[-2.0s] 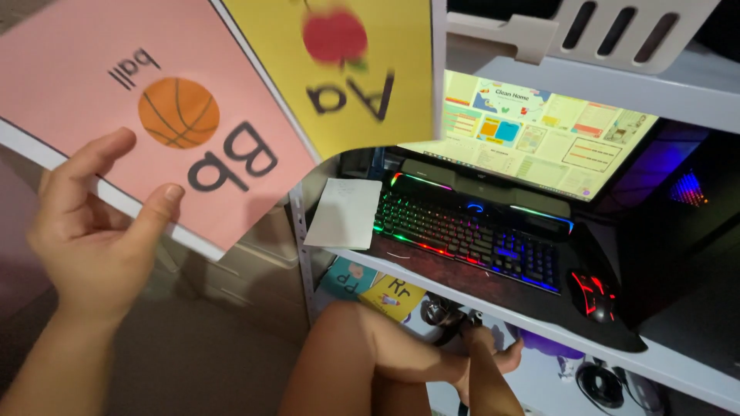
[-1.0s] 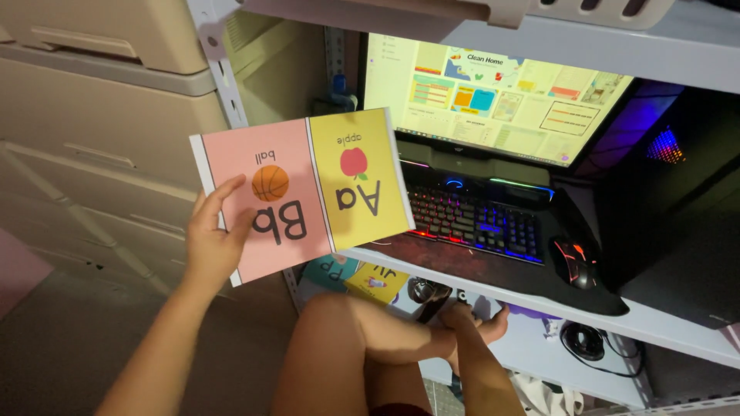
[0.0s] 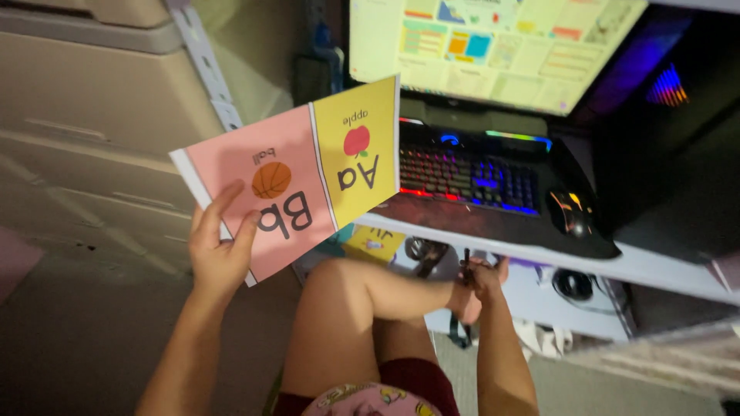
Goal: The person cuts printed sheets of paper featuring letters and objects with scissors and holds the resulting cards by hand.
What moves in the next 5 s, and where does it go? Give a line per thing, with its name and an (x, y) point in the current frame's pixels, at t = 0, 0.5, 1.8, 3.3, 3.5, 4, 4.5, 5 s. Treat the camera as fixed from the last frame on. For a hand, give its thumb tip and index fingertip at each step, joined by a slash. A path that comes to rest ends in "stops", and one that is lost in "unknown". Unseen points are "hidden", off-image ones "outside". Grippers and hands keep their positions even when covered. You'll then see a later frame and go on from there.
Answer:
pink and yellow Aa/Bb flashcard sheet: (317, 171) (376, 186) (442, 235) (396, 186) (396, 189) (397, 202) stops
black-handled scissors: (467, 273) (494, 321) (591, 270) (490, 329) (496, 328) (507, 328) stops
left hand: (257, 211)/(239, 185) (306, 215)/(285, 189) (374, 306)/(380, 277) (361, 249)/(366, 256) (361, 254)/(366, 258) (357, 255)/(361, 276) (355, 257)/(356, 287) (353, 257)/(360, 274)
right hand: (460, 266)/(464, 261) (481, 356)/(485, 331) (518, 273)/(560, 257) (474, 370)/(469, 321) (479, 378)/(472, 325) (489, 380)/(479, 326) stops

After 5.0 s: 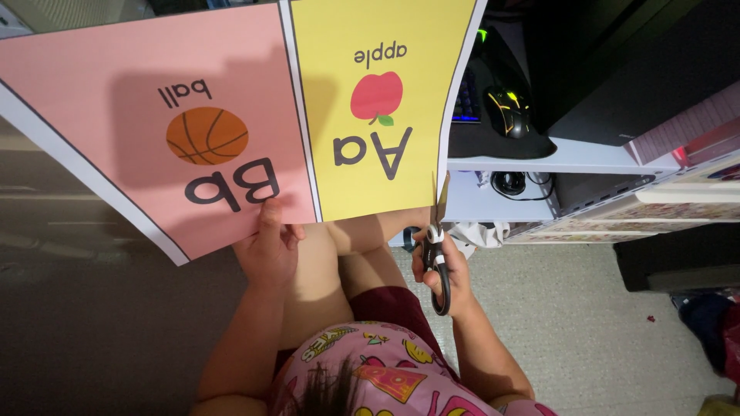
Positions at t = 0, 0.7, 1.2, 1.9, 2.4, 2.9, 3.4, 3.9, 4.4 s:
pink and yellow Aa/Bb flashcard sheet: (301, 124) (301, 125) (299, 125) (297, 130) (293, 131) stops
left hand: (267, 193)/(281, 210) (267, 198)/(280, 202) (267, 201)/(284, 209) (268, 202)/(285, 204) (264, 207)/(273, 196) (261, 205)/(277, 202) (258, 203)/(285, 214) (259, 207)/(285, 221) (260, 208)/(288, 234)

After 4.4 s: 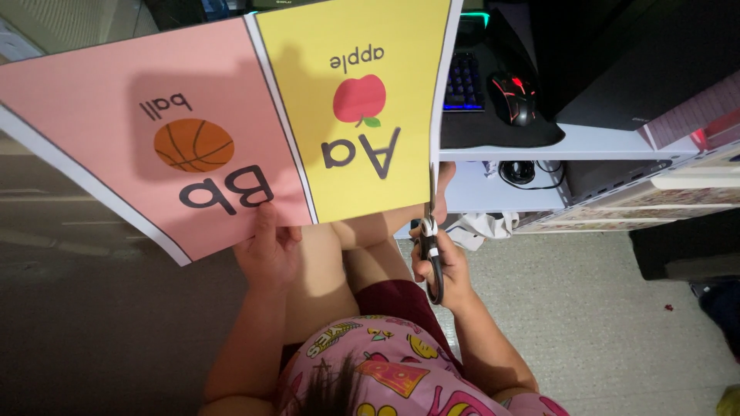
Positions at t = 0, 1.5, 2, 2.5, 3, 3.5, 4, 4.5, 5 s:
pink and yellow Aa/Bb flashcard sheet: (287, 131) (305, 153) (305, 151) (309, 158) (309, 156) (312, 138) (311, 142) (315, 144) (315, 148)
black-handled scissors: (429, 228) (438, 225) (437, 226) (438, 226) (437, 226) (443, 228) stops
left hand: (256, 205)/(286, 230) (271, 212)/(284, 205) (271, 212)/(291, 212) (275, 215)/(292, 213) (275, 216)/(293, 216) (278, 214)/(296, 222) (278, 213)/(296, 225) (282, 219)/(296, 223) (281, 222)/(297, 221)

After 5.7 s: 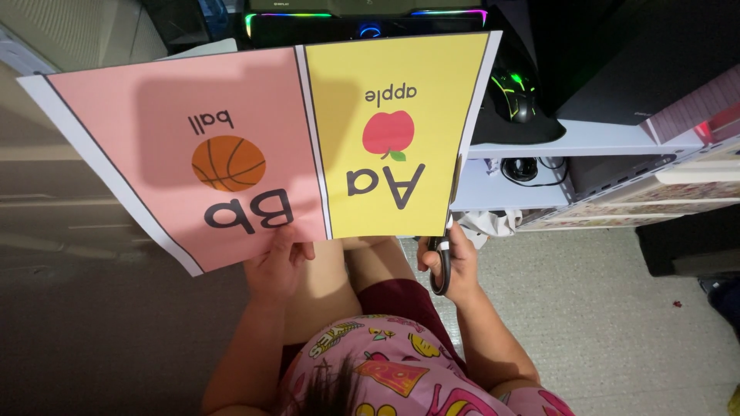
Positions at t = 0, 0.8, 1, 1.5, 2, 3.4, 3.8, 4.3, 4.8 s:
pink and yellow Aa/Bb flashcard sheet: (314, 153) (334, 137) (350, 144) (334, 157) (327, 178) (327, 198) stops
black-handled scissors: (447, 225) (459, 224) (456, 231) (456, 240) (456, 229) (453, 224) stops
left hand: (286, 225)/(304, 237) (256, 210)/(209, 174) (255, 209)/(201, 161) (257, 239)/(235, 203) (227, 242)/(209, 236) (223, 236)/(212, 226) stops
right hand: (424, 258)/(423, 223) (428, 250)/(437, 221) (424, 249)/(437, 219) (417, 255)/(435, 234) (432, 263)/(430, 225) (430, 258)/(434, 216) stops

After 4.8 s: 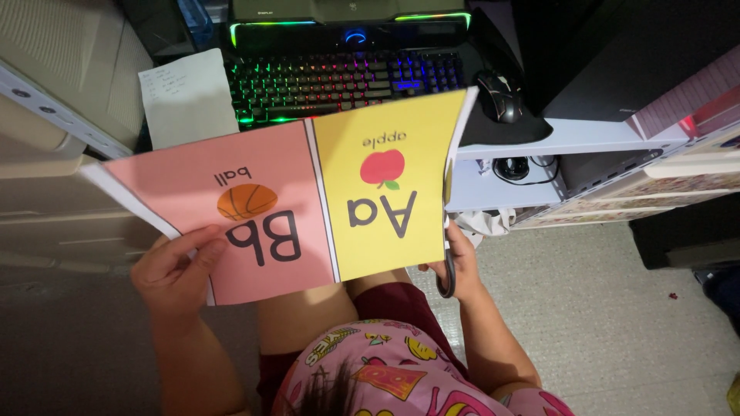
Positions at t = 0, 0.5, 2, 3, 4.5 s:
pink and yellow Aa/Bb flashcard sheet: (320, 198) (327, 202) (324, 201) (336, 224) (336, 228)
black-handled scissors: (446, 221) (451, 218) (449, 216) (460, 214) (459, 216)
left hand: (220, 244)/(210, 231) (221, 249)/(218, 237) (223, 252)/(216, 237) (235, 259)/(229, 246) (236, 261)/(231, 248)

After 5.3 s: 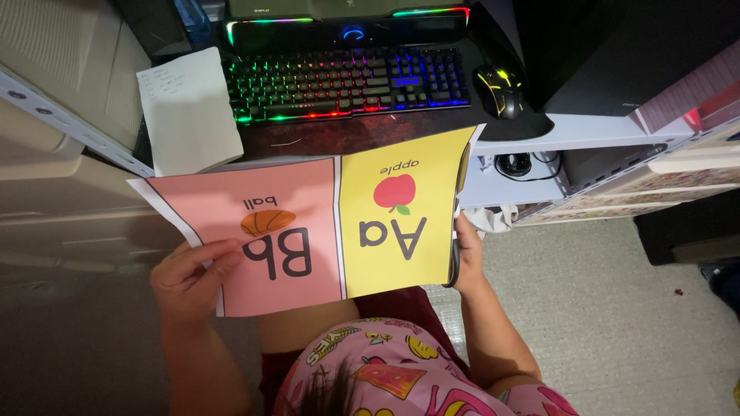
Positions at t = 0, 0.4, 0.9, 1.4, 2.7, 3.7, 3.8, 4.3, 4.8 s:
black-handled scissors: (458, 210) (456, 209) (458, 209) (461, 204) (462, 202) (466, 199) (467, 199) (466, 198) (516, 171)
left hand: (237, 260)/(231, 247) (239, 260)/(232, 247) (240, 258)/(234, 245) (240, 261)/(232, 249) (247, 264)/(238, 249) (247, 263)/(241, 250) (247, 264)/(240, 251) (247, 264)/(241, 249) (246, 248)/(237, 232)
right hand: (423, 245)/(432, 206) (425, 243)/(430, 210) (428, 237)/(430, 211) (429, 243)/(435, 212) (426, 232)/(433, 205) (433, 229)/(435, 205) (434, 229)/(436, 204) (434, 228)/(439, 204) (473, 198)/(491, 170)

